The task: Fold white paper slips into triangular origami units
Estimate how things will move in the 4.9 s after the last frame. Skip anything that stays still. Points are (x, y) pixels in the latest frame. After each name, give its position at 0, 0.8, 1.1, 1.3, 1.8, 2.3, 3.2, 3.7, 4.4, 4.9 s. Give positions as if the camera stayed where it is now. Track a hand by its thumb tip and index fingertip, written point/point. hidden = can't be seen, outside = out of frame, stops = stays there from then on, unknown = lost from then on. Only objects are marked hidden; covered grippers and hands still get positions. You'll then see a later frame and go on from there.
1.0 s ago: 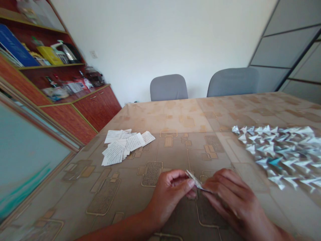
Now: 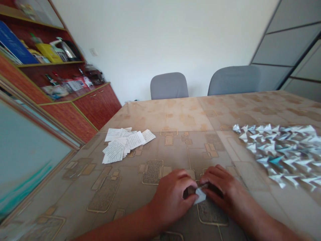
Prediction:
left hand: (197, 197)/(198, 192) (205, 209)/(200, 199) (207, 212)/(200, 199) (206, 211)/(200, 201) (207, 212)/(199, 199) (203, 207)/(199, 201) (200, 201)/(200, 204) (201, 201)/(197, 201) (203, 211)/(203, 207) (204, 211)/(200, 210)
right hand: (204, 187)/(202, 191) (203, 191)/(208, 197) (202, 190)/(208, 197) (202, 190)/(208, 197) (202, 190)/(206, 196) (202, 190)/(207, 197) (201, 192)/(213, 203) (203, 192)/(214, 205) (209, 194)/(213, 203) (208, 190)/(206, 189)

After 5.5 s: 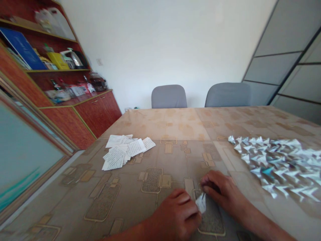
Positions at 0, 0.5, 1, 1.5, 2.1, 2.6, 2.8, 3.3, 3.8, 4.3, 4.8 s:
small folded white paper slip: (201, 203) (200, 204) (195, 195) (198, 199) (197, 196) (200, 205) (199, 203) (199, 202) (199, 204) (198, 204) (198, 201)
left hand: (201, 218)/(196, 220) (202, 212)/(197, 208) (202, 207)/(195, 192) (198, 201)/(197, 207) (192, 193)/(194, 195) (197, 203)/(194, 210) (199, 201)/(194, 211) (200, 202)/(200, 211) (199, 199)/(202, 213) (199, 201)/(200, 212) (197, 198)/(198, 212)
right hand: (207, 188)/(204, 190) (205, 198)/(203, 197) (202, 194)/(205, 199) (201, 203)/(208, 215) (206, 195)/(214, 212) (212, 204)/(208, 209) (209, 203)/(205, 206) (206, 204)/(203, 205) (207, 204)/(201, 205) (207, 200)/(204, 208) (204, 201)/(203, 207)

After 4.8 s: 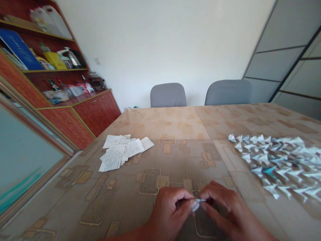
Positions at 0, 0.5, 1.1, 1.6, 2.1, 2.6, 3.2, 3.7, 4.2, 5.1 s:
small folded white paper slip: (197, 204) (198, 206) (199, 196) (202, 192) (199, 197) (200, 197) (200, 187) (194, 194) (204, 201) (197, 201)
left hand: (196, 200)/(197, 214) (198, 205)/(198, 219) (191, 198)/(191, 205) (191, 193)/(194, 200) (197, 199)/(195, 206) (196, 195)/(198, 207) (194, 189)/(196, 192) (193, 193)/(192, 197) (191, 185)/(198, 194) (197, 194)/(192, 196)
right hand: (204, 203)/(202, 210) (202, 201)/(204, 207) (207, 187)/(217, 204) (204, 190)/(211, 205) (202, 195)/(206, 210) (203, 194)/(207, 210) (206, 189)/(211, 202) (204, 198)/(206, 202) (212, 195)/(208, 199) (208, 200)/(198, 197)

